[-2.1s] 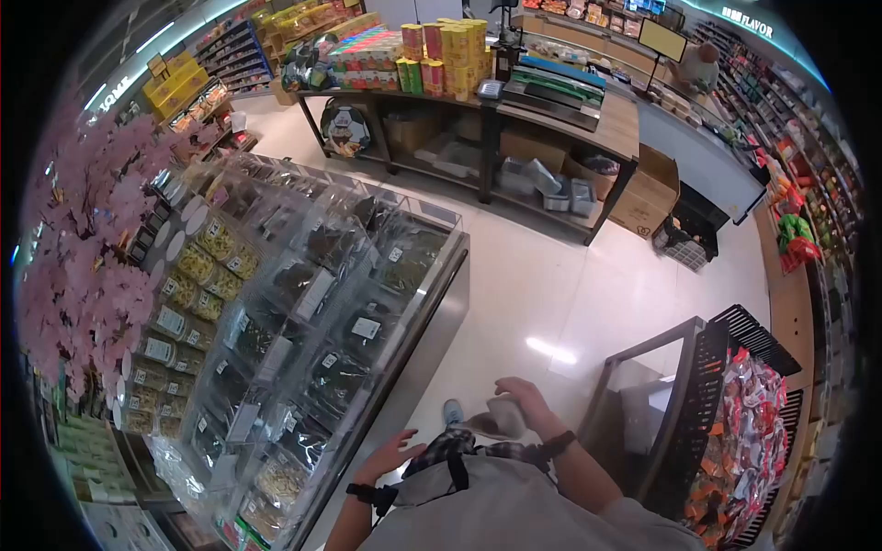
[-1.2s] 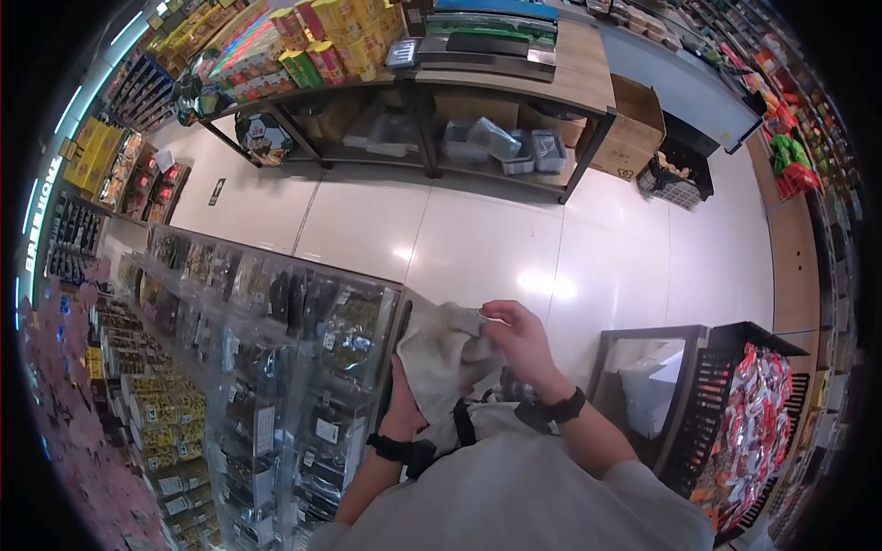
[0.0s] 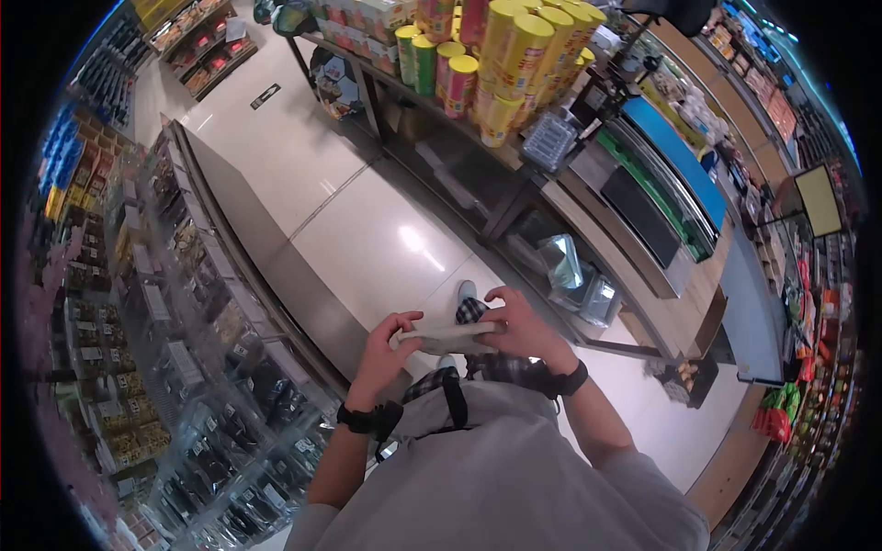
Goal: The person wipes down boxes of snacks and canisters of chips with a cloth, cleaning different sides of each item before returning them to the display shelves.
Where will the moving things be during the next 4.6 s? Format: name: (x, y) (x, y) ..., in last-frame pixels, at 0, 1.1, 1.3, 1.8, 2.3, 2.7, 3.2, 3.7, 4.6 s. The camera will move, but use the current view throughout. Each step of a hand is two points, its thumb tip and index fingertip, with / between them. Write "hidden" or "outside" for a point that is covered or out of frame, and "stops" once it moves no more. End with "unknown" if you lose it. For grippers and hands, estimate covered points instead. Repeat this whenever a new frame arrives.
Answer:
grey cleaning cloth: (448, 337) (289, 109) (276, 101) (274, 60) (296, 23) (290, 10) (284, 12) (297, 9) (296, 0)
left hand: (419, 336)/(412, 326) (277, 116)/(275, 114) (269, 106)/(270, 105) (264, 60)/(272, 63) (293, 23)/(298, 26) (290, 5)/(295, 12) (286, 8)/(298, 11) (292, 11)/(303, 7) (299, 1)/outside
right hand: (485, 334)/(483, 318) (287, 98)/(285, 103) (272, 90)/(277, 93) (273, 52)/(275, 50) (294, 28)/(289, 15) (288, 14)/(290, 5) (282, 18)/(285, 6) (292, 13)/(301, 7) outside

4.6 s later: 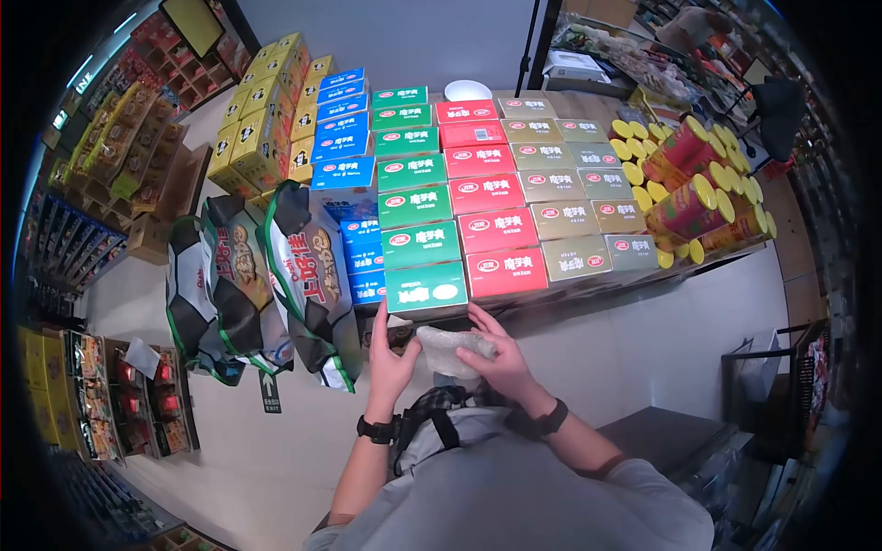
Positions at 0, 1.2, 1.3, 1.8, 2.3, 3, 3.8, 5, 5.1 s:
grey cleaning cloth: (452, 353) (474, 395) (483, 378) (422, 409) (433, 360) (386, 425) (414, 424) (416, 397) (403, 426)
green and white snack box: (426, 291) (415, 382) (413, 379) (411, 372) (414, 378) (416, 381) (408, 383) (418, 353) (416, 359)
left hand: (418, 339)/(384, 297) (364, 373)/(405, 357) (360, 367)/(401, 350) (357, 360)/(401, 343) (360, 365)/(401, 347) (365, 360)/(411, 351) (357, 359)/(398, 346) (380, 357)/(417, 350) (378, 366)/(419, 360)
right hand: (460, 353)/(455, 334) (494, 377)/(471, 359) (506, 362)/(488, 344) (456, 436)/(414, 417) (466, 392)/(424, 363) (441, 450)/(388, 457) (473, 451)/(415, 458) (461, 434)/(414, 421) (455, 454)/(404, 451)

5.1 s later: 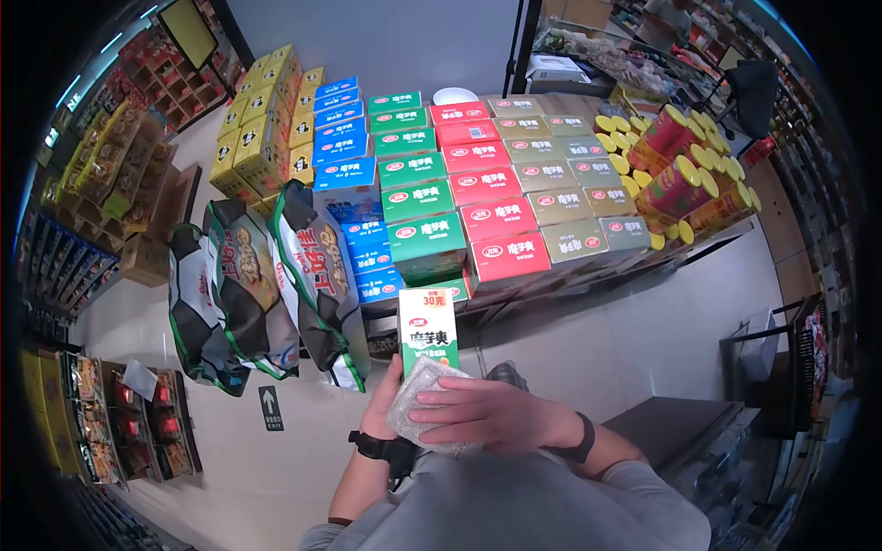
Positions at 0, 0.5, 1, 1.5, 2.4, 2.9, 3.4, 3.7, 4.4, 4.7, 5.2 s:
grey cleaning cloth: (427, 405) (453, 346) (428, 388) (431, 376) (505, 310) (436, 387) (425, 370) (409, 419) (411, 380) (458, 354) (482, 335)
green and white snack box: (429, 347) (435, 362) (442, 362) (436, 361) (445, 352) (426, 356) (425, 369) (435, 370) (435, 357) (413, 345) (441, 350)
left hand: (393, 354)/(432, 348) (400, 366)/(433, 356) (410, 366)/(437, 359) (412, 385)/(428, 355) (402, 356)/(417, 338) (376, 339)/(422, 324) (365, 343)/(423, 330) (380, 341)/(436, 332) (381, 347)/(423, 330) (396, 349)/(423, 338) (404, 353)/(432, 338)
right hand: (480, 430)/(431, 428) (492, 396)/(440, 390) (472, 426)/(423, 429) (483, 408)/(434, 408) (499, 345)/(497, 300) (481, 418)/(433, 424) (469, 405)/(421, 409) (468, 442)/(411, 458) (468, 407)/(405, 417) (486, 384)/(443, 356) (493, 368)/(469, 341)

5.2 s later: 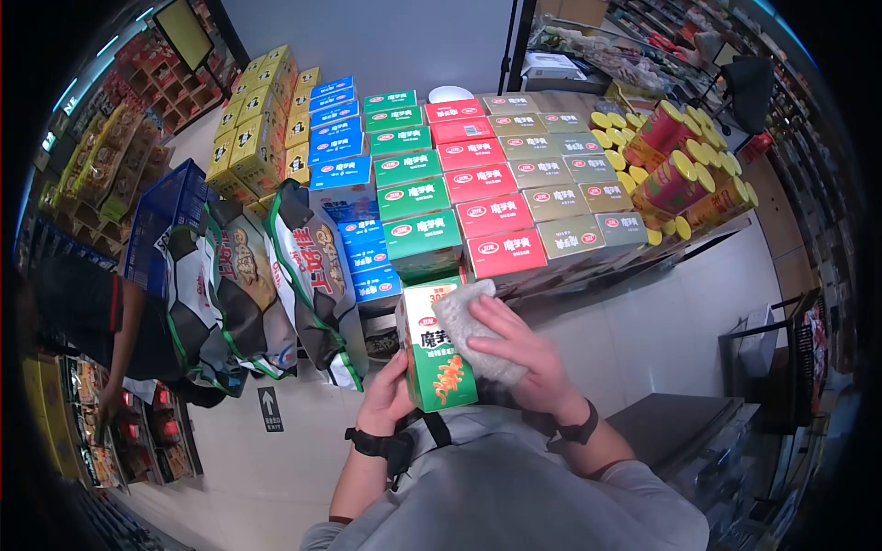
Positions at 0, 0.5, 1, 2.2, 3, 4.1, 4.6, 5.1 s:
grey cleaning cloth: (478, 331) (421, 413) (429, 405) (462, 336) (424, 356) (455, 327) (413, 385) (426, 348)
green and white snack box: (438, 347) (434, 361) (443, 358) (431, 357) (444, 345) (427, 334) (432, 330) (437, 329)
left hand: (401, 350)/(429, 336) (393, 358)/(436, 350) (404, 359)/(436, 351) (444, 389)/(404, 346) (437, 387)/(397, 344) (385, 343)/(428, 333) (386, 342)/(427, 332) (394, 343)/(430, 333)
right hand: (489, 364)/(465, 337) (482, 436)/(430, 454) (482, 429)/(436, 447) (495, 373)/(448, 349) (470, 390)/(418, 378) (470, 367)/(446, 352) (457, 404)/(418, 408) (466, 400)/(424, 404)

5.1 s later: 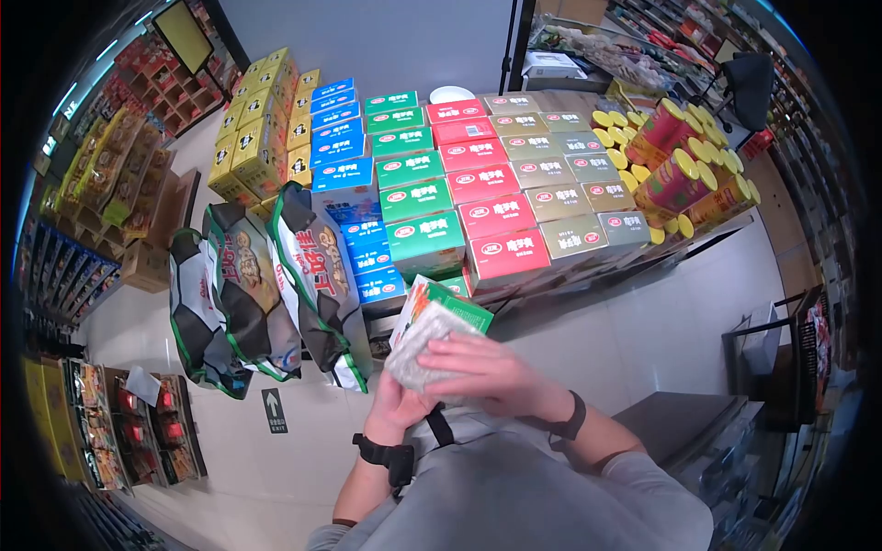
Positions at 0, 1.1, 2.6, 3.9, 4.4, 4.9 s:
grey cleaning cloth: (430, 350) (455, 349) (542, 293) (614, 329) (618, 284) (585, 321)
green and white snack box: (441, 331) (429, 296) (433, 276) stops
red and white snack box: (510, 255) (510, 255) (510, 255) (560, 322) (511, 352) (530, 362)
left hand: (398, 344)/(434, 334) (421, 322)/(392, 285) (490, 303)/(484, 266) (585, 376)/(511, 303) (459, 361)/(493, 330) (476, 362)/(512, 330)
right hand: (470, 401)/(428, 405) (465, 345)/(449, 330) (559, 310)/(545, 286) (625, 321)/(612, 302) (632, 298)/(625, 273) (598, 355)/(579, 331)

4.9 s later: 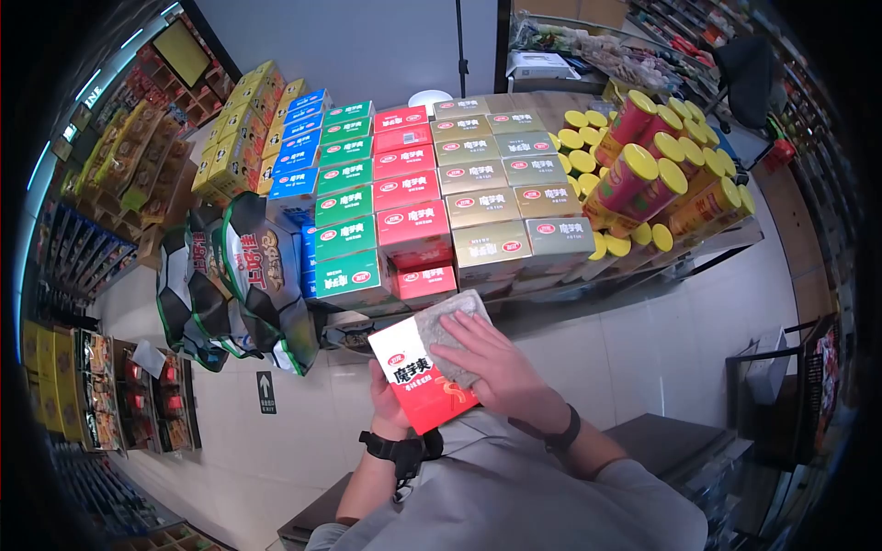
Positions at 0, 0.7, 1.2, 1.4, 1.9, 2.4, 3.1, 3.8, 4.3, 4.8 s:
grey cleaning cloth: (455, 335) (429, 373) (470, 323) (417, 414) (438, 375) (462, 335) (471, 329) (452, 337) (420, 411) (423, 394)
red and white snack box: (430, 369) (435, 367) (434, 363) (430, 358) (422, 356) (409, 347) (415, 349) (429, 359) (428, 356) (434, 353)
left hand: (365, 360)/(409, 334) (372, 360)/(420, 344) (373, 352)/(415, 335) (369, 347)/(417, 332) (363, 346)/(406, 327) (352, 343)/(395, 318) (349, 363)/(394, 330) (393, 346)/(422, 339) (392, 348)/(425, 340) (397, 347)/(430, 340)
right hand: (473, 373)/(438, 344) (476, 416)/(419, 424) (495, 362)/(452, 325) (469, 422)/(408, 425) (481, 420)/(424, 429) (488, 377)/(444, 343) (478, 353)/(465, 319) (478, 379)/(434, 370) (471, 426)/(424, 453) (470, 416)/(423, 434)

